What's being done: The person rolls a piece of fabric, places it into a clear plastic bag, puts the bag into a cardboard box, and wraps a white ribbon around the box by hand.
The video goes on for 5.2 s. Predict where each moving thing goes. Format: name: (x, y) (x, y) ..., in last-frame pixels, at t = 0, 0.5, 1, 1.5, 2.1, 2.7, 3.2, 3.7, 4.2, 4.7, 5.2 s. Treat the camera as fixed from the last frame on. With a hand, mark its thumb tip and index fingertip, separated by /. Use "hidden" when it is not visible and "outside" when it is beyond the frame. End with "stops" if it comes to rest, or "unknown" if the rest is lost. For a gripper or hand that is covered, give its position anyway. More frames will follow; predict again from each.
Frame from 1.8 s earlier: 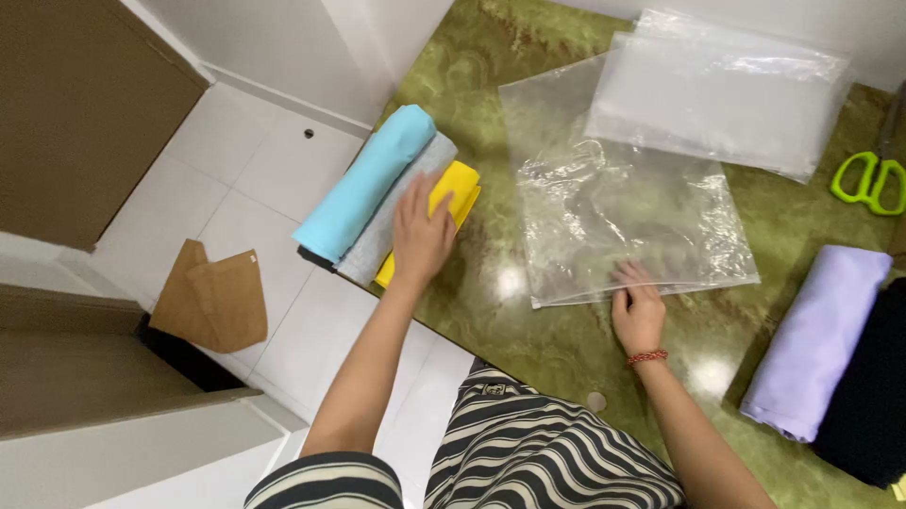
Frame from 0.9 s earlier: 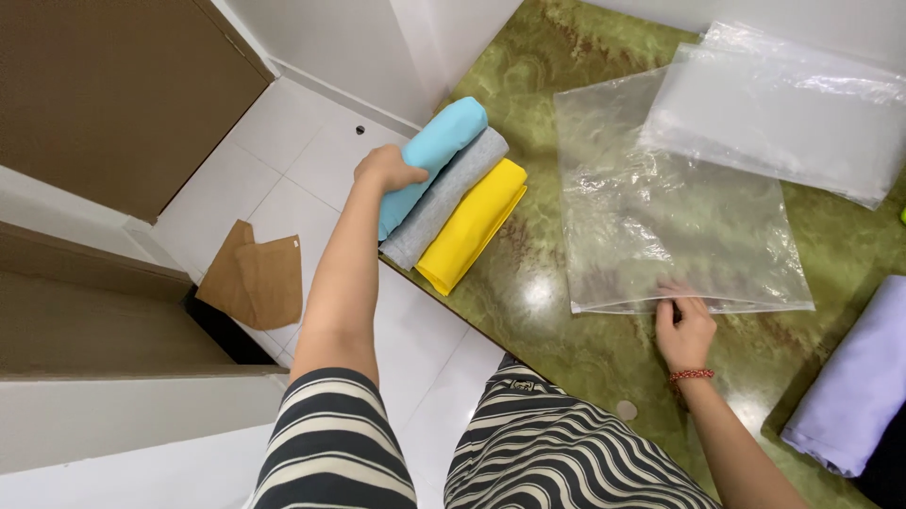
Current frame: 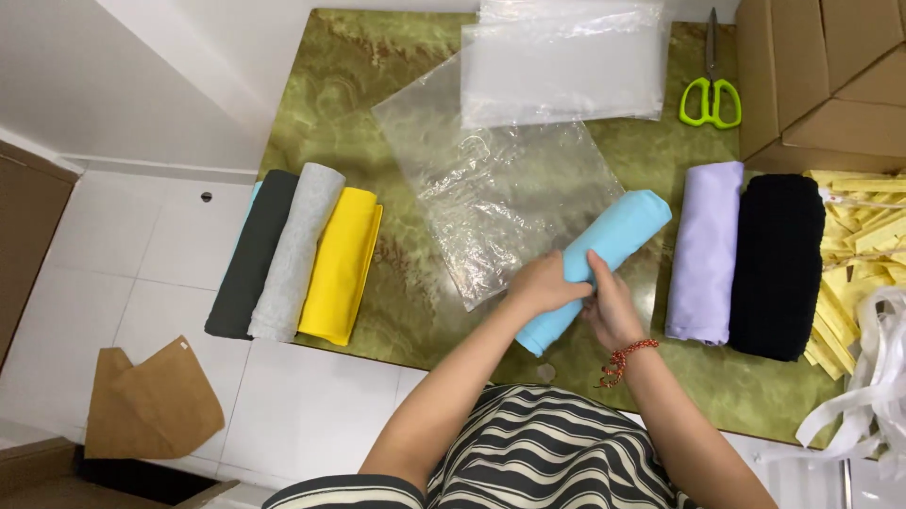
light blue fabric roll: (593, 266) (608, 267) (579, 275) (558, 278) (551, 245) (537, 204) (522, 216) (541, 223) (542, 224) (517, 175) (510, 160)
clear plastic zip bag: (498, 177) (496, 171) (493, 162) (479, 161) (487, 164) (517, 195) (509, 206) (531, 212) (530, 212) (520, 202) (524, 210)
left hand: (606, 289)/(563, 267) (513, 291)/(518, 270) (470, 257)/(482, 222) (479, 259)/(492, 208) (475, 281)/(499, 227) (516, 315)/(538, 305) (445, 280)/(452, 285) (465, 276)/(465, 281) (472, 284)/(468, 297) (473, 290)/(461, 309) (471, 246)/(456, 262)
right hand: (587, 250)/(583, 266) (596, 250)/(621, 254) (565, 274)/(577, 249) (537, 259)/(547, 263) (540, 219)/(552, 232) (535, 184)/(552, 209) (531, 235)/(559, 214) (581, 263)/(619, 228) (521, 274)/(523, 237) (497, 219)/(495, 186) (547, 223)/(575, 179)

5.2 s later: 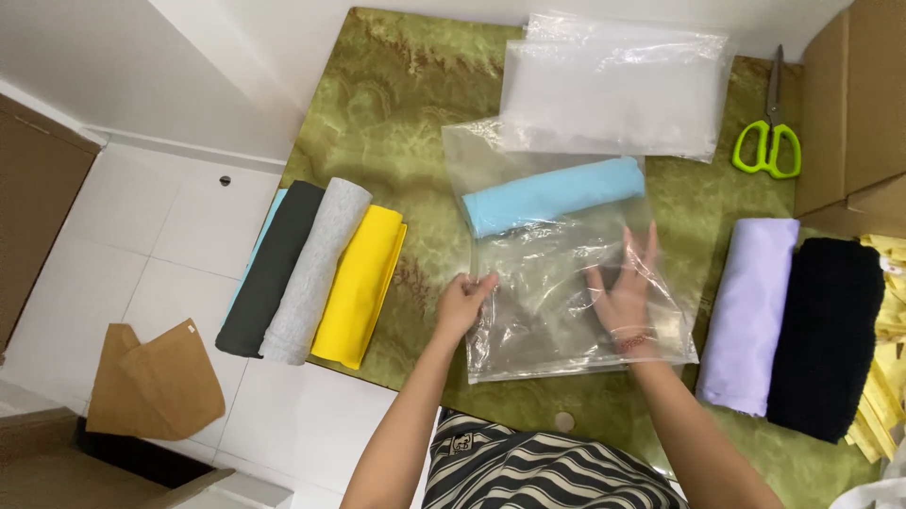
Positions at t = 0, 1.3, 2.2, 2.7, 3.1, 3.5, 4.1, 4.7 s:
light blue fabric roll: (553, 195) (591, 217) (583, 177) (583, 177) (583, 177) (583, 177) (581, 185) (583, 164)
clear plastic zip bag: (566, 254) (603, 295) (599, 293) (599, 296) (592, 290) (593, 298) (578, 292) (570, 263)
left hand: (501, 278)/(482, 291) (526, 314)/(512, 326) (528, 312)/(519, 315) (509, 262)/(486, 259) (510, 264)/(500, 266) (500, 236)/(473, 219) (543, 256)/(532, 220) (549, 243)/(541, 209)
right hand: (587, 266)/(623, 224) (551, 268)/(556, 230) (605, 260)/(647, 235) (605, 335)/(640, 285) (619, 469)/(597, 453) (627, 254)/(635, 214) (594, 241)/(601, 208) (627, 231)/(638, 206)

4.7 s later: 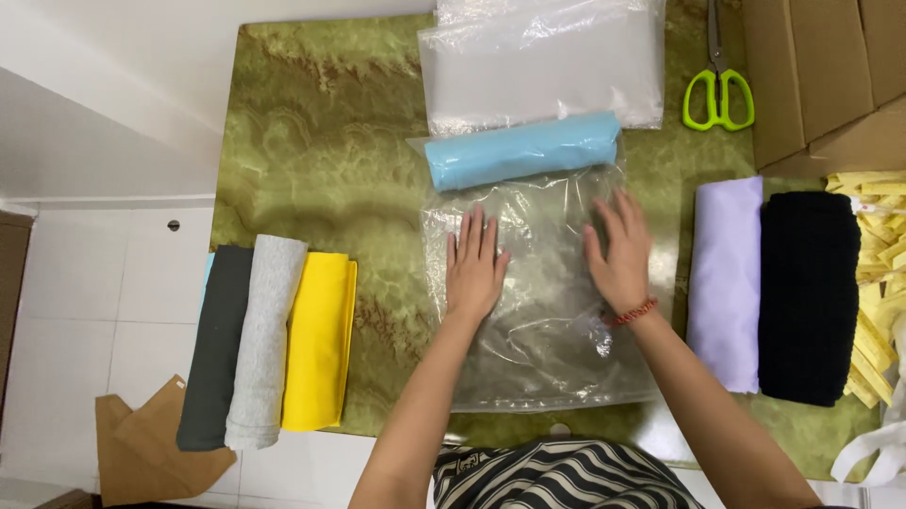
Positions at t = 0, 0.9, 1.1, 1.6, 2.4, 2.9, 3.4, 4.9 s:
left hand: (509, 253)/(494, 218) (596, 240)/(585, 198) (598, 233)/(599, 201) (629, 241)/(628, 194) (500, 251)/(473, 207) (495, 299)/(469, 266) (443, 367)/(411, 339) (432, 333)/(434, 336)
right hand: (587, 228)/(594, 198) (660, 353)/(665, 363) (654, 356)/(660, 361) (641, 308)/(647, 318) (530, 238)/(532, 208) (550, 276)/(560, 243) (534, 352)/(527, 322) (448, 335)/(458, 334)

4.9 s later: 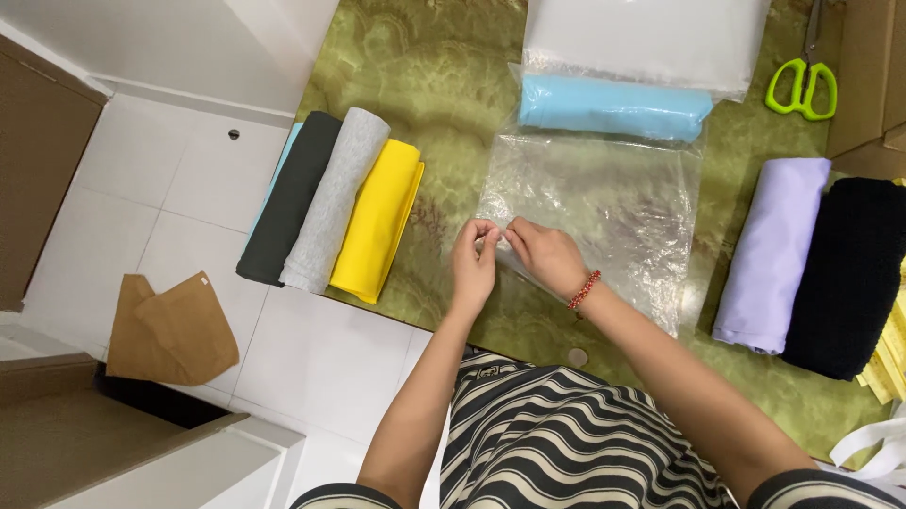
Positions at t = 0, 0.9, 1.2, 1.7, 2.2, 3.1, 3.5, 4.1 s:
light blue fabric roll: (614, 107) (614, 107) (614, 107) (614, 107) (618, 95) (615, 125) (598, 159) (589, 197)
clear plastic zip bag: (597, 198) (591, 191) (584, 195) (579, 207) (606, 140) (614, 144) (589, 183) (580, 219)
left hand: (494, 228)/(495, 231) (439, 197)/(461, 226) (466, 197)/(465, 194) (489, 179)/(484, 176) (497, 73)/(494, 81) (493, 118)/(490, 126) (476, 207)/(476, 213) (470, 239)/(474, 262)
right hand: (507, 234)/(514, 239) (678, 272)/(672, 263) (681, 226)/(704, 212) (674, 226)/(671, 230) (749, 126)/(741, 144) (737, 190)/(721, 201) (676, 247)/(672, 248) (665, 266)/(684, 272)

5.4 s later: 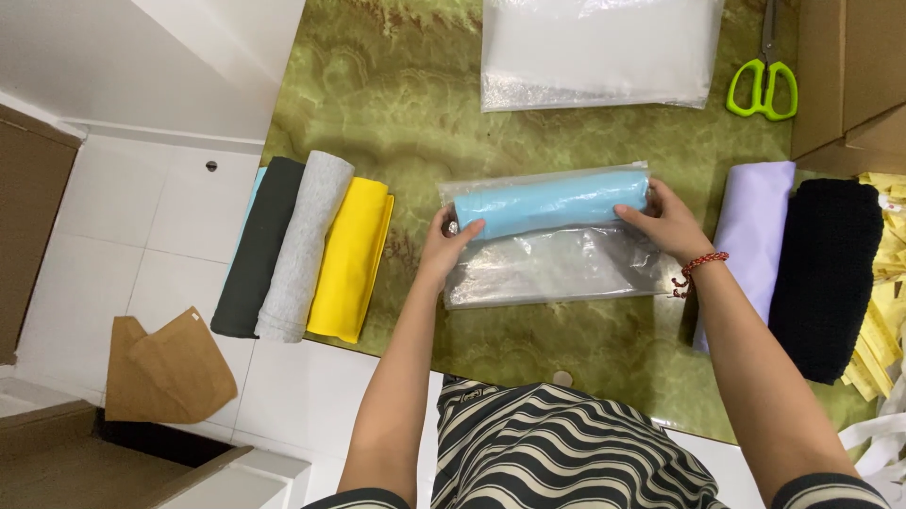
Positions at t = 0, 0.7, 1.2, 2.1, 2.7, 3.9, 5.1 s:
light blue fabric roll: (551, 202) (554, 217) (557, 245) stops
clear plastic zip bag: (552, 238) (550, 241) (554, 248) hidden hidden hidden (554, 281)
left hand: (485, 222)/(454, 208) (447, 268)/(436, 268) (450, 296)/(439, 278) outside unknown
right hand: (609, 207)/(628, 182) (640, 262)/(650, 257) (652, 291)/(667, 268) unknown

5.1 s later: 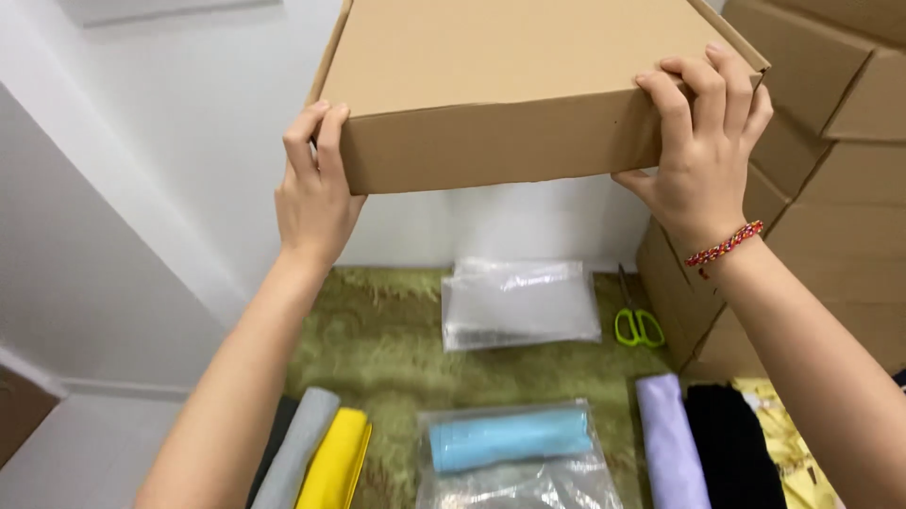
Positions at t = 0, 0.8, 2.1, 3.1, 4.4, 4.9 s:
light blue fabric roll: (510, 438) (510, 438) (510, 438) (510, 438) (511, 476) (512, 473)
clear plastic zip bag: (514, 462) (514, 462) (514, 462) (518, 473) outside outside
brown cardboard box with hinged lid: (531, 78) (524, 323) (519, 318) (518, 330) stops
left hand: (347, 174)/(339, 108) (425, 392)/(428, 346) (428, 389)/(422, 378) (430, 452)/(413, 450) (447, 499)/(413, 484) (444, 484)/(422, 489)
right hand: (625, 148)/(648, 77) (589, 395)/(582, 338) (587, 198)/(573, 158) (587, 441)/(617, 418) (566, 470)/(600, 463) (565, 476)/(581, 470)

